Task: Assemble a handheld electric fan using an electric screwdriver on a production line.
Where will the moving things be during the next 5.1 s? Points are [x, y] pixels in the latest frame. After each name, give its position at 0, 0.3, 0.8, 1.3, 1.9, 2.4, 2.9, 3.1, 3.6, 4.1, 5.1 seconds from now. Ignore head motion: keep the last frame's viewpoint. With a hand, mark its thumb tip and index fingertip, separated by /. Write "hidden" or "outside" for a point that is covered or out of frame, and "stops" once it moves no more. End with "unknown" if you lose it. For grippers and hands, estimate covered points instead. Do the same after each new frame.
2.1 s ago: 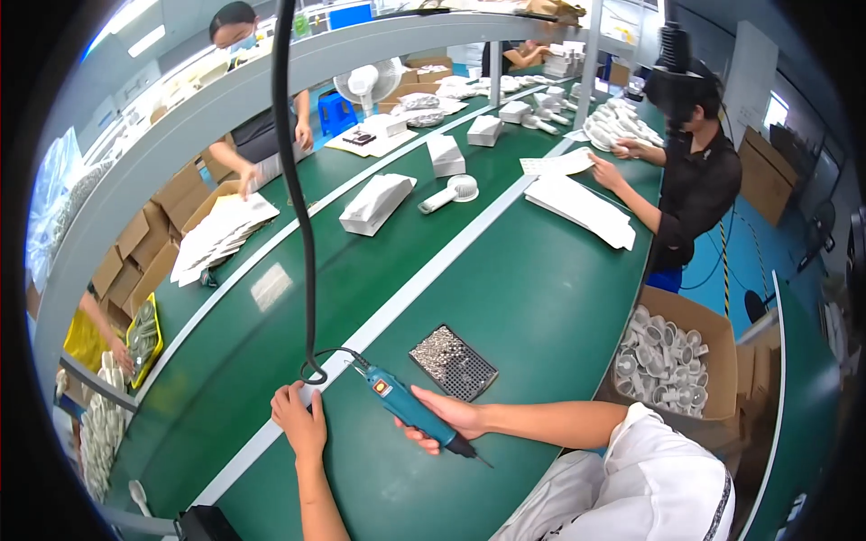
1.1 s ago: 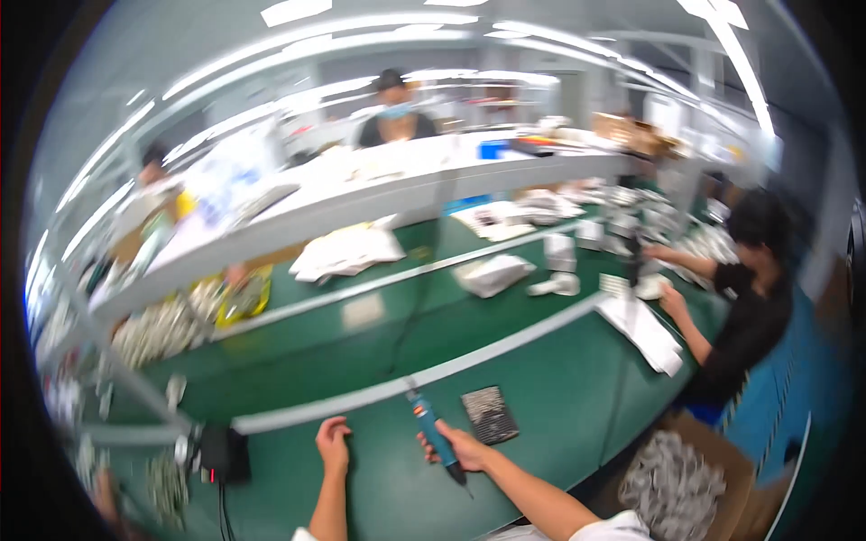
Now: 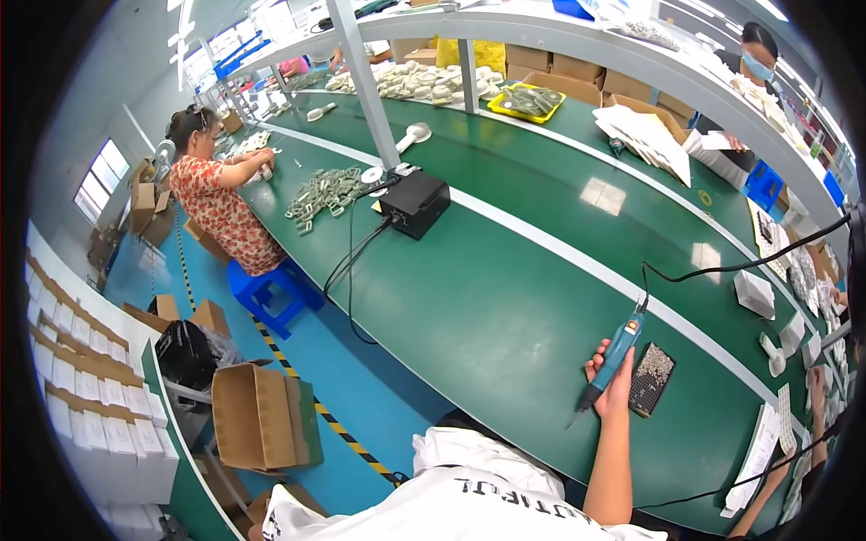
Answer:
teal electric screwdriver: [613, 357] [612, 361] [612, 366] [609, 374] [613, 379] [612, 385] [617, 387] [614, 381] [688, 389] [715, 389] [718, 399]
white handheld fan: [413, 137] [413, 137] [413, 137] [413, 137] [413, 137] [413, 137] [464, 139] [507, 147] [591, 330] [604, 381] [604, 381]
left hand: [239, 400]/[243, 403] [232, 403]/[237, 407] [238, 385]/[242, 390] [276, 405]/[281, 410] [484, 314]/[478, 312] [529, 184]/[515, 165] [466, 155]/[460, 150] [502, 153]/[488, 140] [593, 318]/[605, 303] [613, 370]/[618, 353] [609, 368]/[619, 353]
right hand: [632, 346]/[606, 342] [633, 349]/[607, 344] [633, 355]/[606, 348] [630, 370]/[605, 359] [632, 377]/[607, 366] [630, 382]/[605, 372] [637, 383]/[611, 372] [636, 375]/[611, 365] [713, 397]/[686, 371] [736, 421]/[723, 369] [740, 426]/[726, 379]

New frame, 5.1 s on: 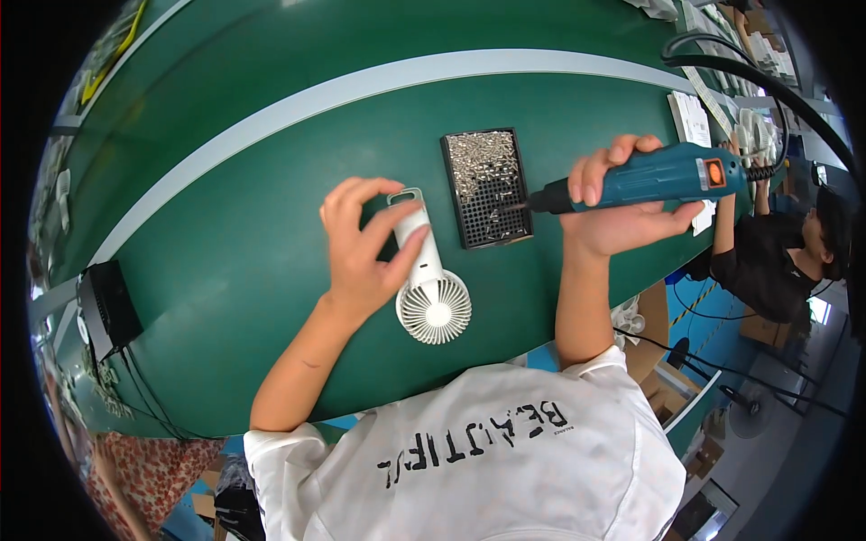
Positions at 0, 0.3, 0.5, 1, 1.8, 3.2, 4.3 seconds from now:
teal electric screwdriver: [643, 180] [629, 194] [630, 211] [594, 226] [558, 149] [631, 179] [632, 183]
left hand: [419, 230]/[413, 205] [459, 265]/[450, 241] [472, 272]/[461, 261] [456, 318]/[460, 309] [435, 220]/[422, 198] [427, 218]/[421, 207] [471, 250]/[467, 234]
right hand: [704, 214]/[644, 144] [710, 221]/[637, 144] [709, 232]/[637, 161] [668, 227]/[519, 255] [629, 212]/[488, 114] [680, 226]/[620, 141] [693, 198]/[631, 140]

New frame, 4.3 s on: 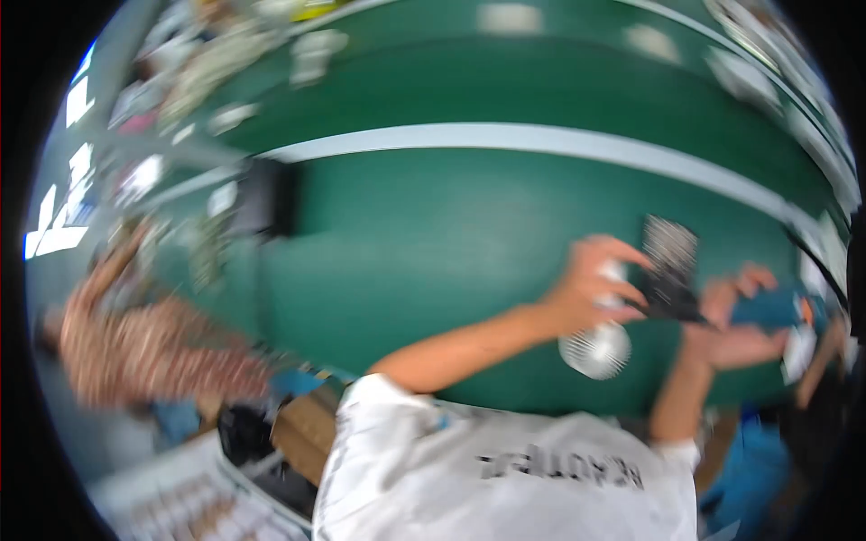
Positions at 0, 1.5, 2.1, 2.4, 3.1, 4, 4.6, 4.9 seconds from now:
teal electric screwdriver: [758, 311] [746, 305] [685, 236] [702, 230] [737, 311] [737, 329] [765, 304] [758, 298]
white handheld fan: [599, 325] [599, 325] [599, 325] [599, 325] [567, 184] [663, 97] stops
white handheld fan: [314, 57] [314, 57] [314, 57] [314, 57] [314, 57] [404, 44] [599, 319] [595, 330]
left hand: [630, 319]/[634, 305] [609, 318]/[616, 310] [601, 284]/[602, 261] [598, 277]/[601, 255] [545, 206]/[534, 175] [397, 55]/[374, 42] [613, 281]/[609, 242] [610, 289]/[609, 258]
right hand: [791, 335]/[768, 278] [778, 342]/[714, 278] [714, 293]/[638, 207] [747, 291]/[658, 198] [766, 312]/[737, 294] [766, 337]/[742, 310] [784, 351]/[760, 267] [781, 345]/[756, 262]

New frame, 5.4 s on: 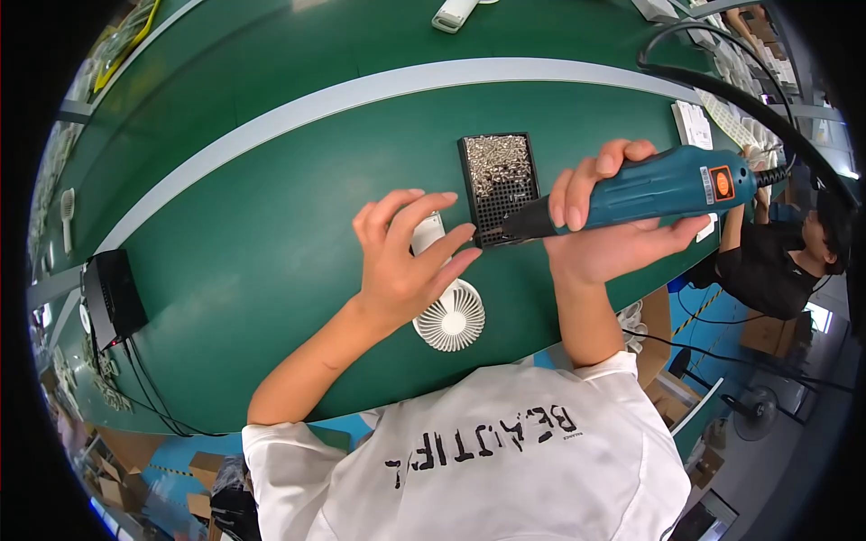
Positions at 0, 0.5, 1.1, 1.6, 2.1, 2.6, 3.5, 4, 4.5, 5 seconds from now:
teal electric screwdriver: [639, 189] [630, 190] [578, 166] [556, 172] [641, 189] [664, 208] [561, 181] [571, 148] [614, 177] [593, 156]
left hand: [464, 250]/[459, 232] [463, 259]/[452, 248] [447, 239]/[439, 211] [447, 233]/[438, 208] [444, 231]/[438, 206] [464, 253]/[457, 224] [422, 235]/[414, 215] [435, 242]/[421, 203] [439, 247]/[429, 231] [438, 251]/[440, 240]
right hand: [709, 234]/[639, 149] [697, 218]/[616, 153] [642, 226]/[496, 133] [631, 232]/[487, 148] [689, 230]/[615, 147] [721, 252]/[665, 164] [635, 244]/[480, 144] [624, 185]/[524, 112] [687, 216]/[579, 134] [665, 177]/[567, 123]

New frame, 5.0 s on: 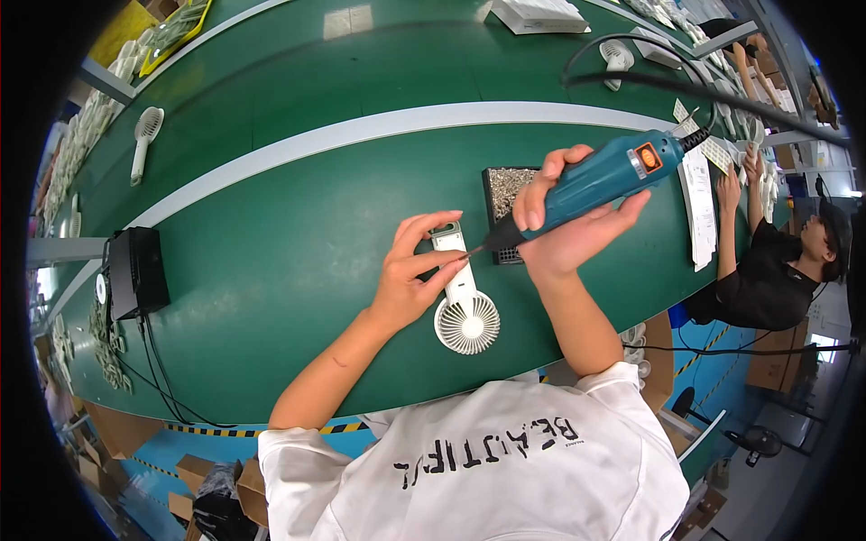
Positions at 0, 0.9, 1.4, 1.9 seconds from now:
teal electric screwdriver: [593, 183] [535, 171] [608, 210] [597, 237]
white handheld fan: [460, 289] [460, 289] [400, 250] [395, 45]
left hand: [460, 266]/[462, 256] [445, 257]/[449, 231] [374, 267]/[368, 234] [216, 117]/[178, 118]
right hand: [653, 198]/[572, 155] [604, 201]/[481, 158] [650, 211]/[597, 185] [636, 232]/[588, 210]

